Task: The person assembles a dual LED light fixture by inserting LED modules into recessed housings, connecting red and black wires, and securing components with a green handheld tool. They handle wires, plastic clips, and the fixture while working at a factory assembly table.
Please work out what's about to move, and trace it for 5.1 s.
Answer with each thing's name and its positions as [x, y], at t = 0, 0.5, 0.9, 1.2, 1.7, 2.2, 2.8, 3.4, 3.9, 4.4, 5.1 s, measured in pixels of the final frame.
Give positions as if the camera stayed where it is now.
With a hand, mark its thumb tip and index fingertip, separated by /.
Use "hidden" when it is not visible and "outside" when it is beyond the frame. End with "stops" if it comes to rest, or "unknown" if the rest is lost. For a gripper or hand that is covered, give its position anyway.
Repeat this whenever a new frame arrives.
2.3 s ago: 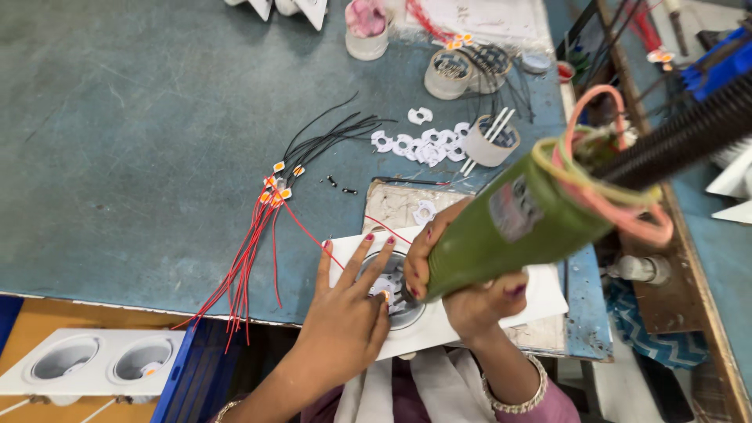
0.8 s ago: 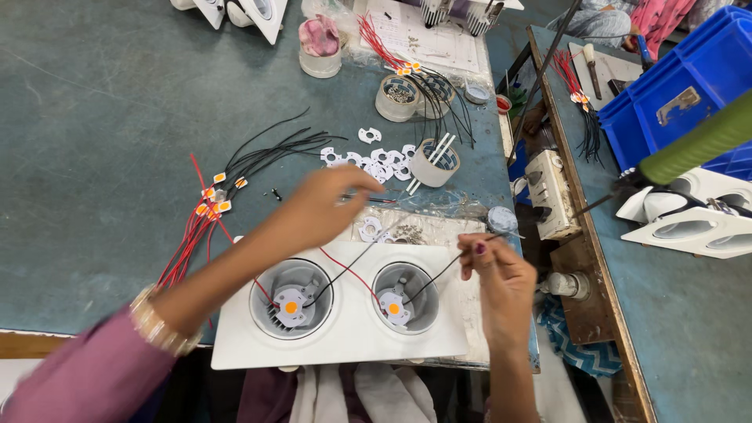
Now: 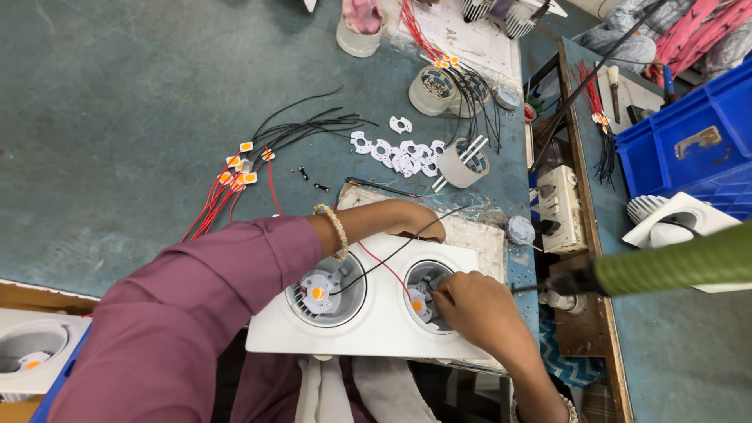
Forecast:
white dual LED light fixture: [370, 296] [376, 295] [377, 296] [378, 294] [381, 293] [390, 295] [396, 299] [401, 289] [400, 288] [400, 292] [404, 294]
left hand: [438, 243]/[432, 250] [419, 237]/[414, 241] [418, 254]/[417, 255] [414, 252]/[411, 251] [429, 251]/[426, 251] [437, 250]/[432, 250] [444, 249]/[437, 250] [445, 245]/[437, 247] [450, 243]/[441, 246] [454, 244]/[443, 247] [459, 245]/[445, 247]
right hand: [437, 295]/[440, 300] [432, 293]/[447, 301] [427, 288]/[445, 297] [422, 288]/[438, 295] [428, 285]/[439, 283] [431, 284]/[442, 280] [436, 288]/[446, 284] [447, 293]/[445, 288] [446, 280]/[440, 276] [436, 288]/[439, 281] [445, 293]/[447, 290]

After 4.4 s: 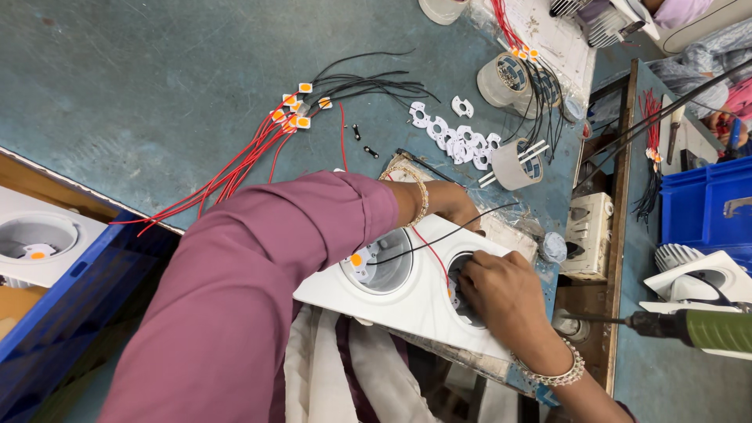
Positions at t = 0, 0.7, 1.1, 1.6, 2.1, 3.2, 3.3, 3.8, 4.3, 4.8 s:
white dual LED light fixture: [421, 276] [423, 279] [403, 270] [394, 270] [391, 279] [409, 284] [409, 286] [418, 280] [426, 285] [431, 282]
thin black stick tool: [540, 314] [540, 314] [540, 314] [526, 317] [517, 319] [467, 278] [467, 279] [469, 270] [479, 276] [479, 276]
left hand: [482, 242]/[467, 243] [486, 245]/[468, 243] [490, 236]/[470, 242] [460, 268]/[460, 254] [469, 271]/[461, 259] [480, 274]/[469, 262] [481, 274]/[469, 262] [502, 268]/[478, 243] [507, 269]/[476, 247] [508, 269]/[483, 244]
right hand: [463, 283]/[468, 277] [468, 290]/[472, 287] [570, 285]/[572, 278] [535, 313]/[531, 309] [515, 335]/[520, 336] [472, 290]/[484, 310] [471, 290]/[484, 310] [468, 275]/[483, 290] [471, 274]/[486, 288] [468, 271]/[479, 284]

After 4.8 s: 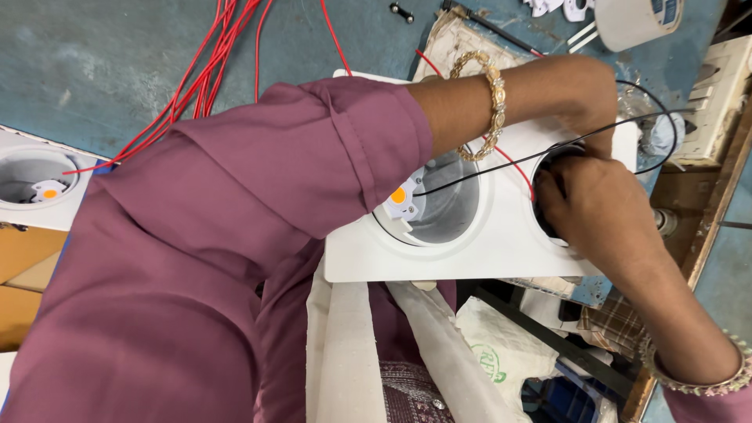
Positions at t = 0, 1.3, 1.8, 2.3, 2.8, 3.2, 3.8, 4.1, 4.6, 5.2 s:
white dual LED light fixture: [488, 188] [505, 194] [510, 201] [499, 196] [498, 181] [498, 181] [501, 181] [498, 182] [501, 195] [498, 191]
left hand: [597, 166]/[561, 132] [607, 167]/[578, 130] [622, 177]/[591, 136] [609, 170]/[583, 129] [595, 169]/[573, 132] [599, 170]/[575, 132] [602, 170]/[579, 130] [604, 171]/[582, 131] [596, 176]/[576, 135] [595, 171]/[576, 129]
right hand: [542, 175]/[554, 189] [555, 178]/[568, 192] [558, 187]/[573, 200] [543, 180]/[560, 193] [550, 221]/[566, 183] [573, 237]/[550, 213] [573, 240]/[554, 206] [579, 239]/[553, 208] [563, 217]/[554, 189] [559, 209]/[555, 194]

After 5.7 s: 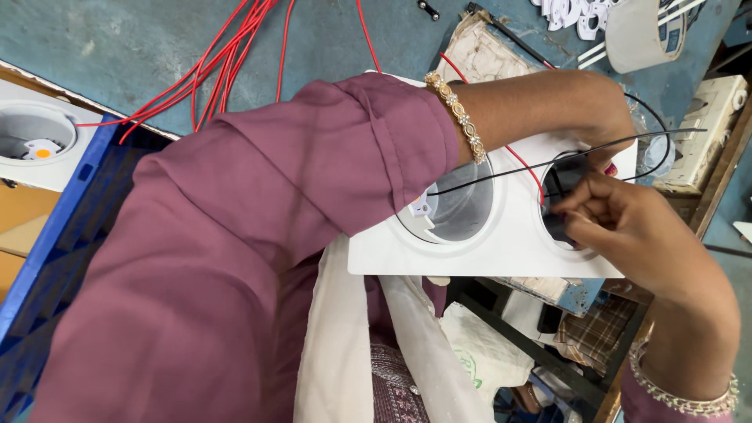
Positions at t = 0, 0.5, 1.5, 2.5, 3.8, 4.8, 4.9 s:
white dual LED light fixture: [499, 188] [499, 189] [500, 188] [478, 182] [499, 182] [507, 180] [506, 183]
black LED wire: [667, 141] [667, 141] [667, 141] [662, 137] [566, 183] [570, 181] [598, 179]
left hand: [596, 185]/[582, 143] [593, 184]/[580, 142] [598, 176]/[583, 133] [599, 100]/[565, 102] [611, 90]/[587, 90] [589, 80]/[578, 81] [614, 81]/[603, 84]
right hand: [568, 224]/[561, 216] [557, 218]/[560, 209] [679, 330]/[664, 319] [623, 140]/[639, 124] [571, 177]/[581, 178] [571, 165]/[586, 169] [619, 150]/[613, 162]

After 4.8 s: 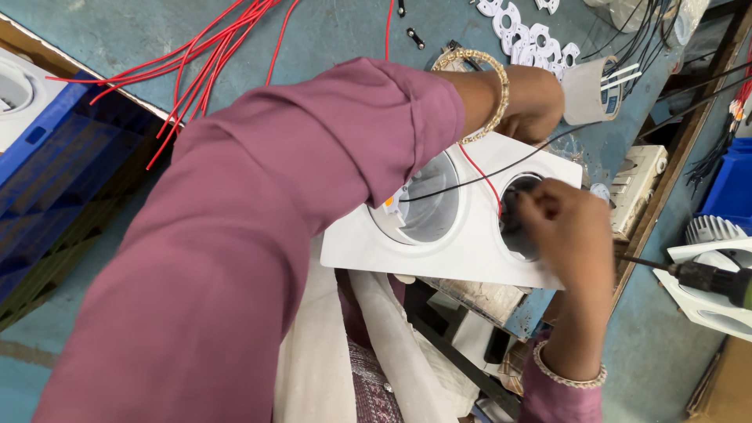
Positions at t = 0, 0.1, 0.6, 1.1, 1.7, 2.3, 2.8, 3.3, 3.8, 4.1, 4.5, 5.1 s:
black LED wire: [517, 211] [541, 212] [562, 226] [515, 217] [516, 211] hidden hidden hidden hidden hidden hidden hidden
red LED wire: [483, 174] [483, 174] [483, 174] [483, 174] [483, 174] [483, 174] [479, 175] [621, 202] [540, 280] [528, 263] [510, 204] [510, 220]
left hand: [541, 128]/[532, 128] [561, 131]/[552, 133] [604, 180]/[596, 171] [559, 118]/[559, 116] [522, 139]/[515, 139] [525, 134]/[525, 128] unknown
right hand: [520, 198]/[532, 203] [560, 189]/[554, 200] [616, 193]/[609, 204] [527, 221]/[532, 229] [515, 201]/[526, 208] [547, 186]/[552, 182] [496, 220]/[515, 203] [668, 202]/[647, 214] [555, 246]/[555, 261] [537, 225]/[538, 230] [520, 224]/[522, 227] [511, 203]/[517, 210]

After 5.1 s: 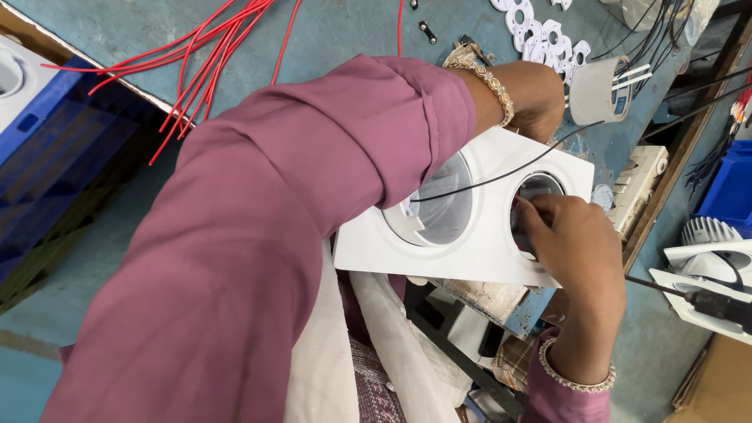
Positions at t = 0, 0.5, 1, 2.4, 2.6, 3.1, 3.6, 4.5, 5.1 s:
white dual LED light fixture: hidden hidden hidden hidden hidden [481, 199] [475, 197] [447, 249] [445, 236]
red LED wire: [523, 223] hidden hidden hidden hidden hidden [539, 228] hidden hidden
right hand: [519, 203]/[524, 210] [521, 204]/[530, 205] [519, 196]/[524, 194] [522, 190]/[530, 179] [525, 187]/[539, 179] [520, 193]/[530, 189] [558, 174]/[550, 167] [529, 249]/[559, 226] [514, 231]/[538, 213]

